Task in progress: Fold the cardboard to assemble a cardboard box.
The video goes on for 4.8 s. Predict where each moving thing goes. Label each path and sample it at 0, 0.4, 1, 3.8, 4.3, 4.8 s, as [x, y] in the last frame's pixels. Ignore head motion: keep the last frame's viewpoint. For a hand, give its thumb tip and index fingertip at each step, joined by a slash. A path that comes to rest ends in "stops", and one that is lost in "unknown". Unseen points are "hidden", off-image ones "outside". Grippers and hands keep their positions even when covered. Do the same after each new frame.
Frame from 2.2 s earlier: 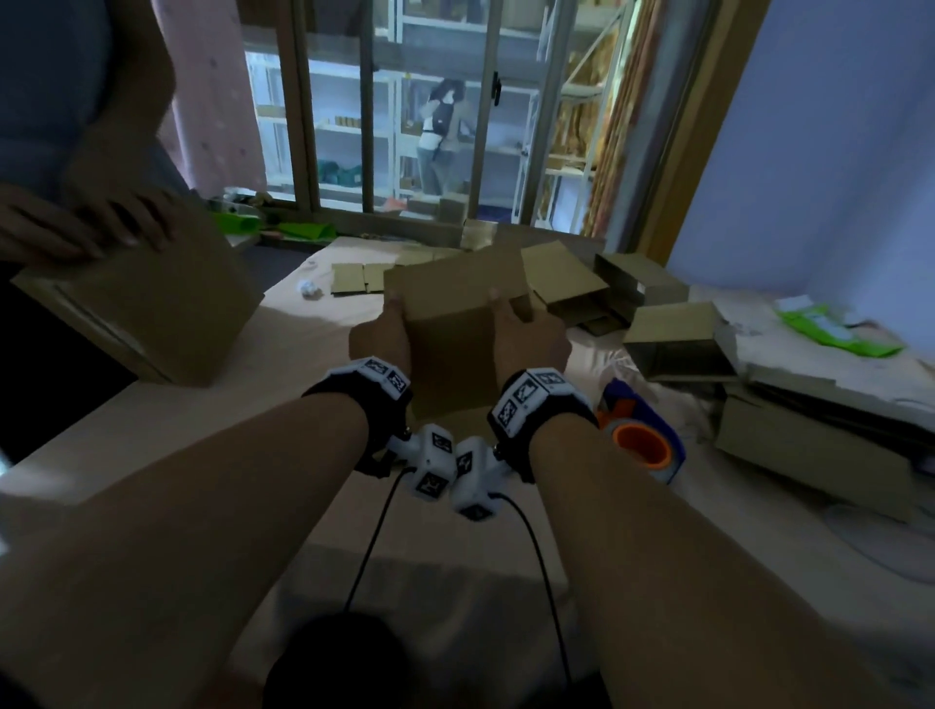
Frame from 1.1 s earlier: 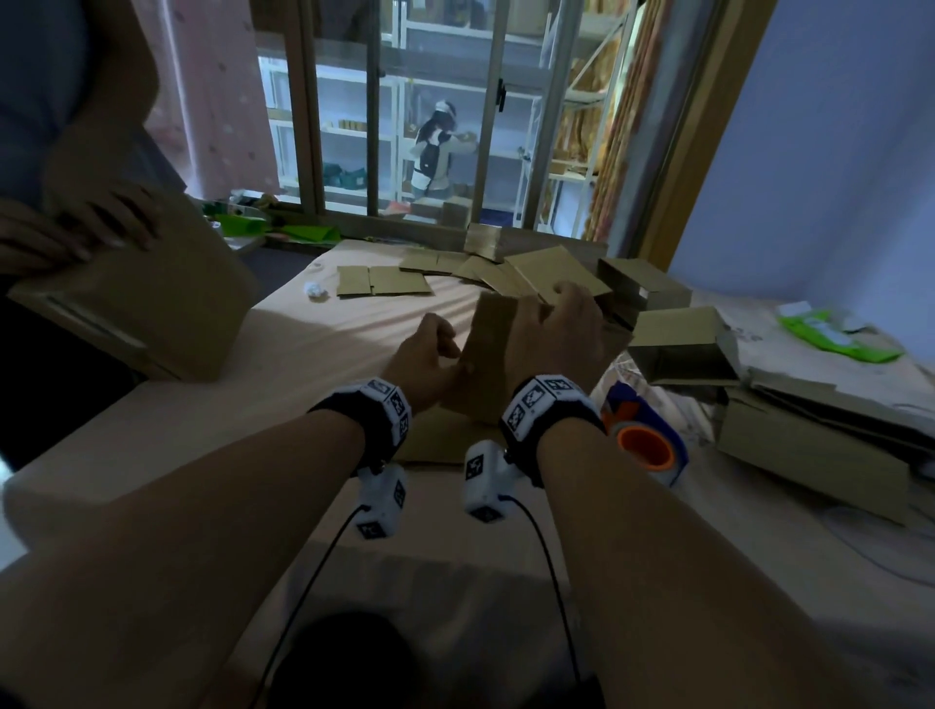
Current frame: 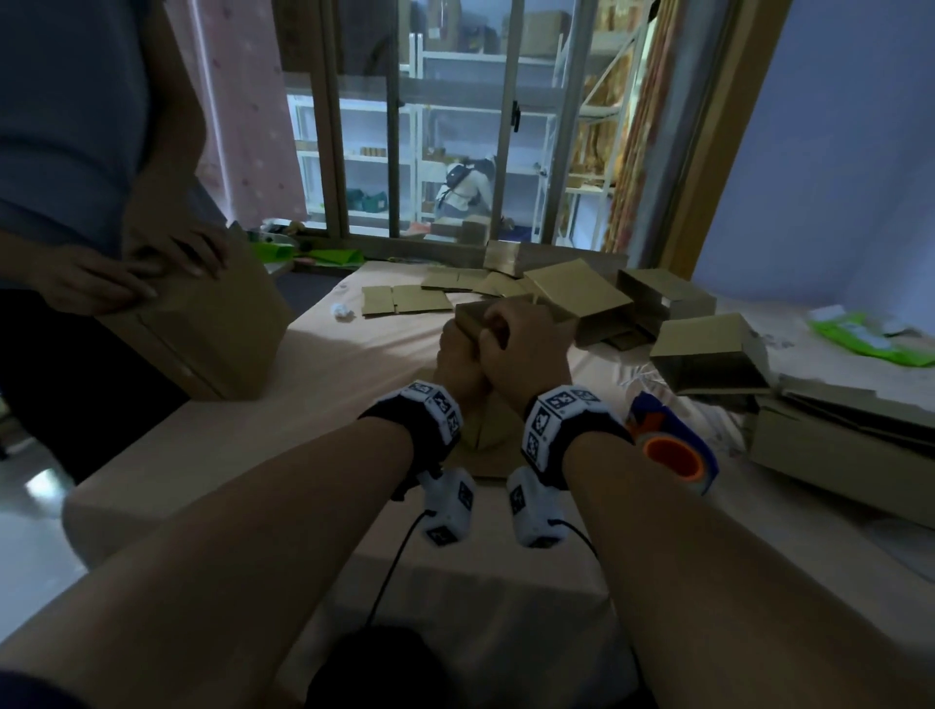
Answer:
small brown cardboard box: [494, 373] [513, 383] [511, 384] hidden hidden [497, 383]
left hand: [497, 353]/[479, 327] [510, 378]/[469, 306] [461, 298]/[493, 321] unknown
right hand: [491, 326]/[495, 321] [592, 330]/[572, 338] [578, 343]/[557, 353] unknown

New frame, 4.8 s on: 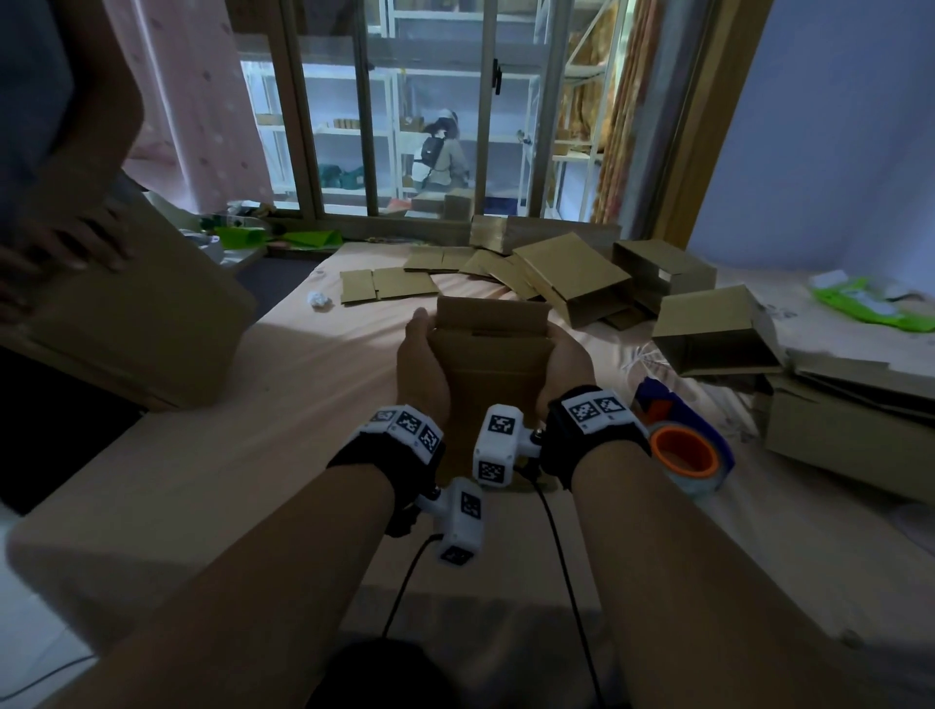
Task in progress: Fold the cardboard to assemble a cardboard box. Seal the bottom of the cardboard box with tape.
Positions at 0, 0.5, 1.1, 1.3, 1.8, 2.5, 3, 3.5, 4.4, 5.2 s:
small brown cardboard box: [492, 377] [493, 378] [491, 383] [487, 392] [490, 392] [533, 379] [542, 406] [541, 399] [519, 390] [529, 393]
blue and orange tape dispenser: [682, 440] [682, 440] [682, 440] [682, 440] [682, 440] [682, 440] [655, 408] [677, 376] [525, 272] [569, 280]
left hand: [414, 303]/[455, 318] [457, 319]/[453, 316] [451, 327]/[443, 299] [446, 314]/[449, 327] [444, 332]/[449, 328] [473, 323]/[487, 313] [490, 341]/[502, 330] [489, 341]/[506, 327] [482, 332]/[493, 317] [490, 246]/[511, 271]
right hand: [543, 330]/[523, 325] [545, 332]/[529, 333] [528, 338]/[535, 306] [521, 326]/[521, 327] [527, 339]/[525, 332] [571, 307]/[557, 298] [636, 393]/[670, 385] [694, 394]/[687, 406] [559, 295]/[552, 244] [593, 301]/[607, 253]

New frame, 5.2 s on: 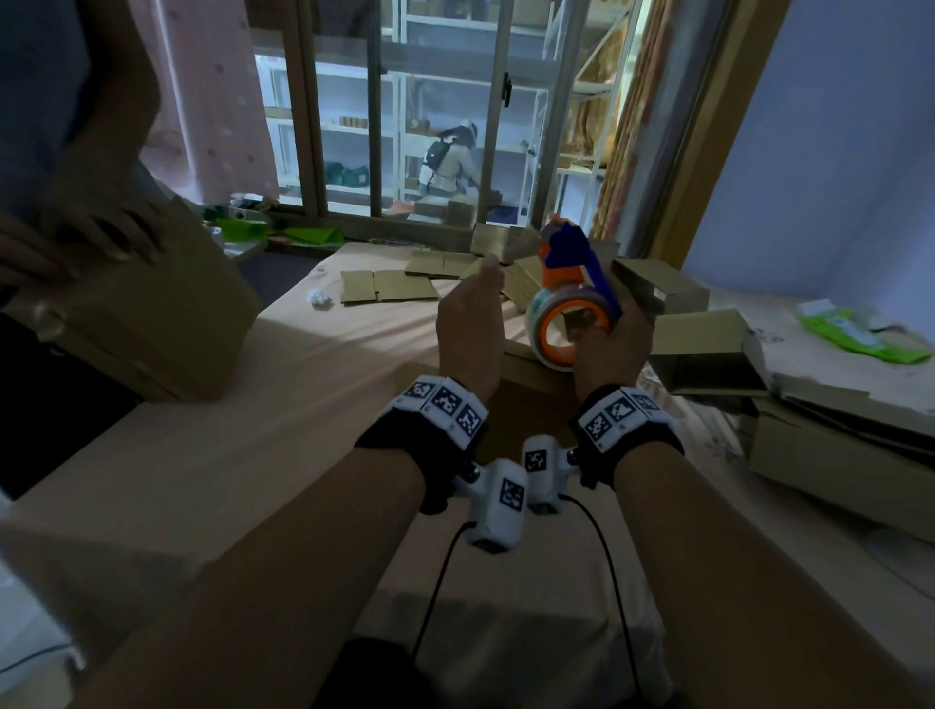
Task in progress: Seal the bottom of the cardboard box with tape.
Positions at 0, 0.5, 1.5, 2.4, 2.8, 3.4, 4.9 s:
small brown cardboard box: [526, 402] [526, 402] [526, 402] [533, 414] [538, 414] [582, 429] [580, 448]
blue and orange tape dispenser: [570, 297] [542, 298] [550, 302] [545, 306] [558, 306] [602, 320] [602, 346]
left hand: [496, 260]/[515, 285] [499, 233]/[518, 283] [473, 319]/[480, 323] [476, 372]/[480, 364] [497, 362]/[505, 342] [548, 375]/[539, 358] [509, 407]/[516, 401]
right hand: [591, 318]/[607, 273] [574, 321]/[577, 272] [576, 322]/[591, 287] [573, 325]/[582, 287] [579, 328]/[591, 287] [621, 336]/[629, 293] [617, 356]/[615, 308]

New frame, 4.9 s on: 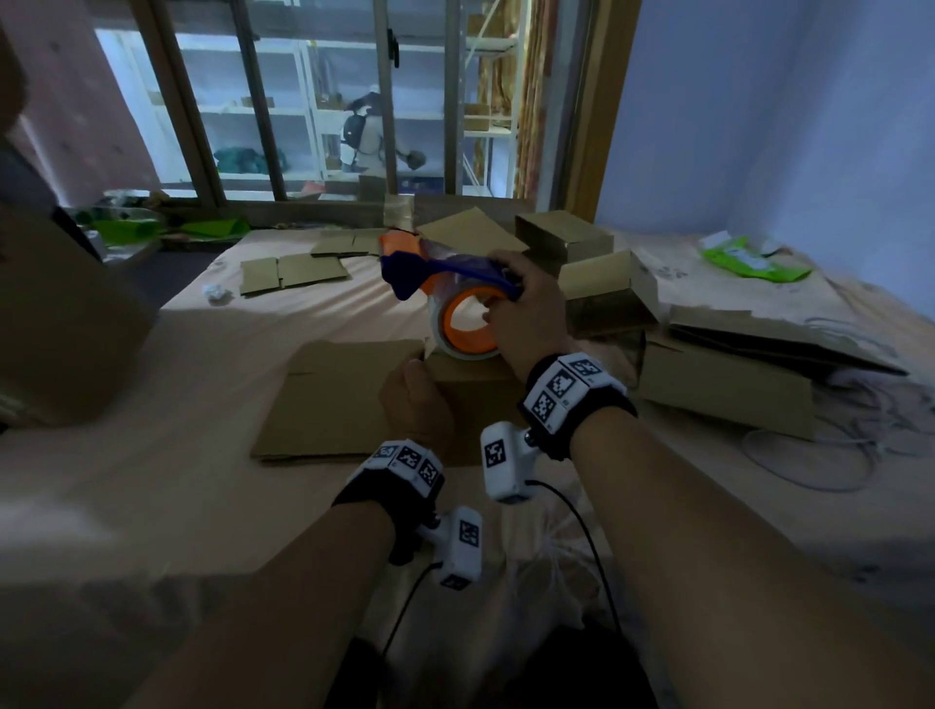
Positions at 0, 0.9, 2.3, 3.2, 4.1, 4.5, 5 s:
blue and orange tape dispenser: [456, 295] [444, 296] [497, 305] [531, 310] [562, 329] [560, 353] [557, 353]
left hand: [404, 373]/[413, 367] [452, 344]/[412, 323] [411, 346]/[414, 326] [406, 347]/[415, 328] [406, 348]/[414, 330] [408, 348]/[418, 330] [425, 351]/[423, 307]
right hand: [492, 307]/[484, 258] [479, 305]/[473, 262] [544, 291]/[526, 258] [572, 300]/[561, 271] [597, 329]/[592, 306] [586, 364]/[589, 338] [588, 365]/[586, 340]

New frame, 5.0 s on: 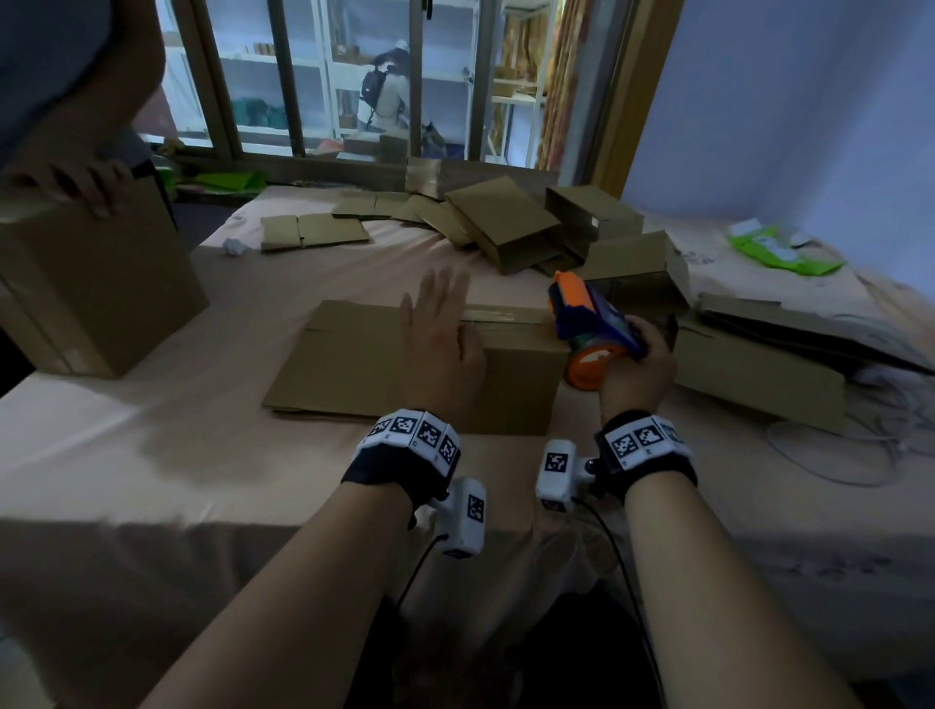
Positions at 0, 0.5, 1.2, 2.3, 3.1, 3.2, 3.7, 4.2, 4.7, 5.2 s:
small brown cardboard box: [510, 370] [518, 374] [490, 365] stops
blue and orange tape dispenser: [590, 332] [604, 335] [628, 320] [644, 332] [698, 366] [699, 363] [665, 358] [687, 356] [695, 369] [692, 390]
left hand: [465, 321]/[463, 276] [503, 328]/[511, 316] [567, 360]/[544, 309] [567, 368]/[546, 313] [587, 334]/[544, 310] [579, 331]/[541, 312] [567, 326]/[535, 316] [564, 323]/[537, 316] [563, 324]/[536, 313] [566, 335]/[533, 311]
right hand: [621, 346]/[620, 320] [617, 350]/[619, 322] [596, 337]/[600, 297] [615, 355]/[612, 311] [658, 373]/[658, 320] [651, 371]/[658, 317] [632, 370]/[621, 328] [629, 320]/[623, 324] [639, 326]/[638, 334] [650, 339]/[656, 352]

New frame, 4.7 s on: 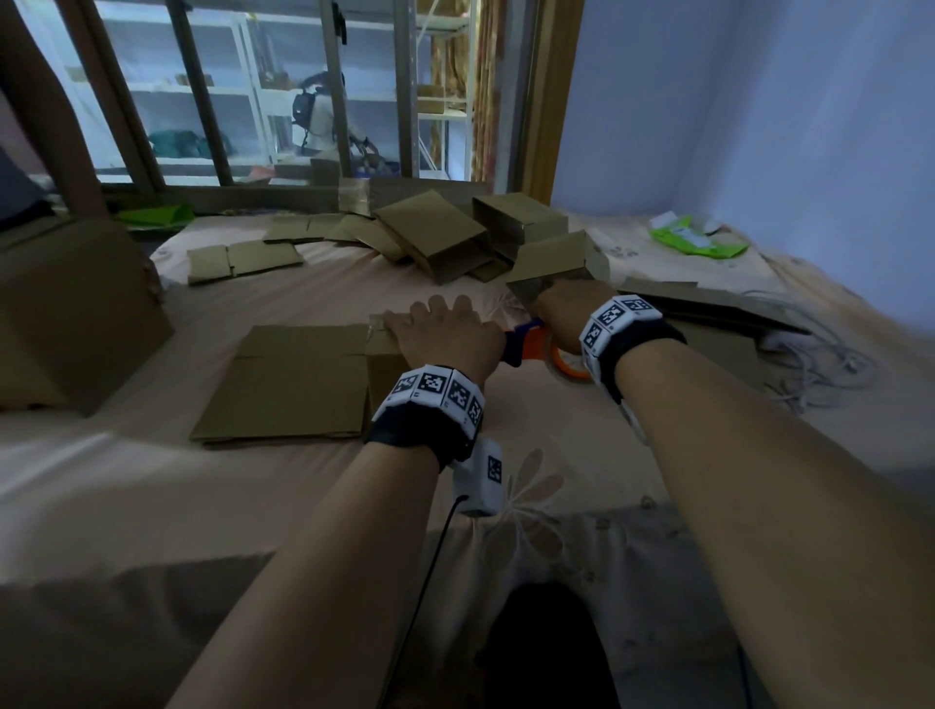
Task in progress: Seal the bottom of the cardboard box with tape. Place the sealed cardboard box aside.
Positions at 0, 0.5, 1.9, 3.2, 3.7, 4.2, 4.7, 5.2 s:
blue and orange tape dispenser: [546, 348] [549, 367] [527, 426] stops
left hand: [484, 325]/[461, 318] [489, 335]/[458, 316] [456, 320]/[445, 325] [381, 331]/[394, 338] [423, 302]/[399, 326] [377, 316]/[401, 337] [361, 339]/[394, 363] [358, 328]/[394, 341]
right hand: [557, 319]/[558, 328] [570, 331]/[575, 342] [524, 315]/[537, 319] [458, 319]/[453, 326] [432, 314]/[455, 312] [483, 332]/[474, 332] [497, 303]/[501, 329] [481, 300]/[471, 315]

